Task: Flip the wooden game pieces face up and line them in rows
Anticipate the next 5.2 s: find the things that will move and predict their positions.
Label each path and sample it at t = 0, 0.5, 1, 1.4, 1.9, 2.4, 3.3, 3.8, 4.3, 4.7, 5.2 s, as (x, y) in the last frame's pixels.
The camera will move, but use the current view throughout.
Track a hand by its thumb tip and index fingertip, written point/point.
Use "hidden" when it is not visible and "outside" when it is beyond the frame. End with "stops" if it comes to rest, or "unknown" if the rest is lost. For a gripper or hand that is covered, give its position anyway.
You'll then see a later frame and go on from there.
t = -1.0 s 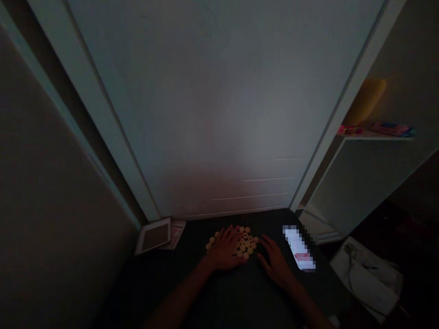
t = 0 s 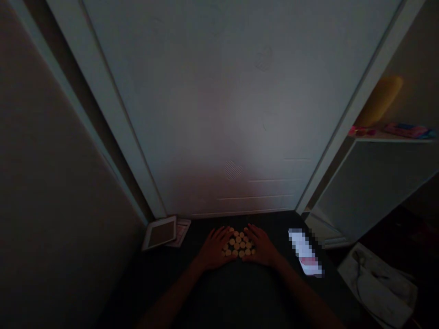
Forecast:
bunch of round wooden game pieces: (238, 244) (232, 239) (235, 238) (237, 237) (237, 236) (236, 236) (239, 236) (239, 237) (233, 238) (234, 238) (231, 239)
left hand: (236, 259)/(235, 233) (229, 249)/(230, 229) (233, 256)/(233, 226) (234, 252)/(236, 229) (241, 252)/(241, 228) (243, 250)/(244, 228) (248, 250)/(249, 227) (243, 249)/(244, 228) (223, 256)/(221, 227) (223, 254)/(221, 228) (215, 254)/(211, 232)
right hand: (245, 263)/(245, 231) (235, 253)/(236, 228) (239, 254)/(240, 227) (244, 253)/(245, 227) (253, 244)/(252, 228) (252, 239)/(249, 227) (257, 234)/(252, 226) (262, 239)/(253, 228) (259, 247)/(254, 230) stops

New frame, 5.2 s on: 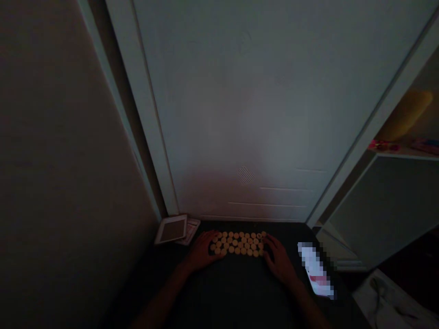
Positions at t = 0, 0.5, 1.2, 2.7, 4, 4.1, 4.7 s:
left hand: (222, 257)/(220, 234) (227, 258)/(226, 233) (232, 251)/(231, 232) (228, 258)/(229, 236) (210, 254)/(219, 236) (210, 252)/(218, 236) (221, 257)/(226, 233)

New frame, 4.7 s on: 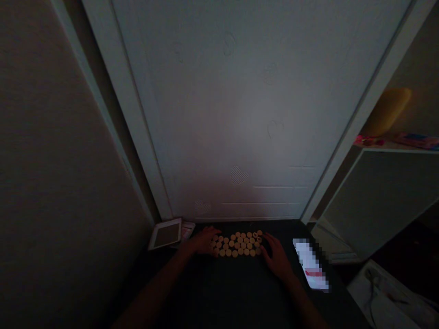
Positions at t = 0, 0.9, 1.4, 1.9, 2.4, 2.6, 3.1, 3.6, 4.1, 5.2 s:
left hand: (218, 259)/(222, 235) (206, 261)/(211, 244) (210, 255)/(213, 245) (222, 270)/(222, 247) (222, 268)/(220, 246) unknown

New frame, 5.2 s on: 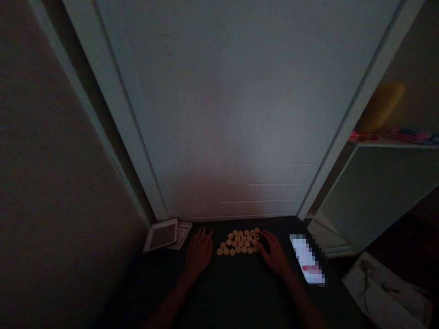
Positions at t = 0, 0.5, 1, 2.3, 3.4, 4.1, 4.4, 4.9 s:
bunch of round wooden game pieces: (233, 242) (230, 243) (231, 242) (227, 239) stops
round wooden game piece: hidden hidden hidden hidden hidden (245, 258) (247, 258) (237, 269)
round wooden game piece: hidden hidden hidden hidden (257, 244) (252, 262) stops
left hand: (211, 243)/(213, 233) (231, 269)/(232, 251) (233, 270)/(228, 248) (249, 251)/(252, 235) (249, 256)/(251, 240) (240, 264)/(244, 258) (245, 267)/(250, 264) (220, 257)/(223, 250)
right hand: (261, 246)/(261, 233) (256, 253)/(255, 240) (251, 262)/(247, 247) (262, 243)/(255, 233) (262, 256)/(256, 246) (251, 266)/(246, 257) (254, 264)/(252, 257) (254, 243)/(251, 234)

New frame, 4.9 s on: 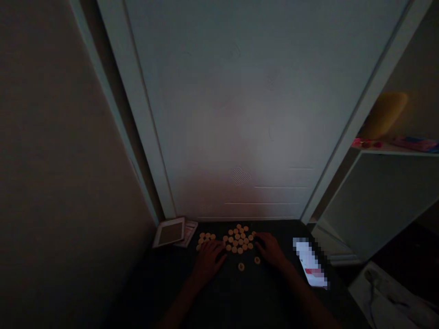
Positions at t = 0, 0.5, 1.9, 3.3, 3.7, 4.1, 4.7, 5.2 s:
left hand: (224, 256)/(227, 249) (223, 246)/(228, 238) (216, 249)/(222, 240) (222, 251)/(228, 244) (223, 240)/(230, 232) (228, 246)/(234, 239) (222, 243)/(229, 237) (229, 245)/(240, 238)
right hand: (257, 243)/(254, 235) (246, 243)/(244, 230) (249, 252)/(245, 246) (237, 257)/(233, 249) (233, 262)/(229, 250) (250, 251)/(247, 245) (234, 251)/(230, 243) (254, 250)/(247, 243)

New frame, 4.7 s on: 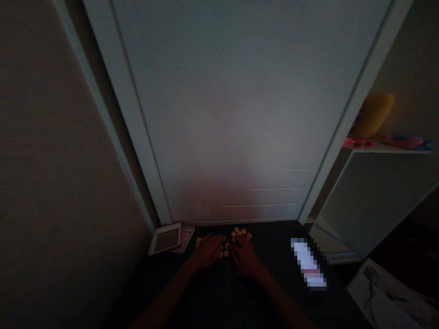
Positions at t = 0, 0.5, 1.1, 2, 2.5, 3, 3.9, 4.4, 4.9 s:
left hand: (220, 247)/(227, 241) (227, 249)/(238, 241) (227, 251)/(235, 243) (229, 254)/(240, 246) (234, 242)/(240, 233) (237, 244)/(243, 238) (238, 256)/(246, 252) (241, 241)/(249, 233) (240, 247)/(248, 240)
right hand: (233, 255)/(228, 247) (252, 253)/(246, 246) (246, 260)/(236, 251) (254, 259)/(243, 247) (257, 259)/(247, 246) (249, 257)/(242, 250) (257, 249)/(246, 241) (260, 255)/(250, 252) (260, 262)/(248, 255)

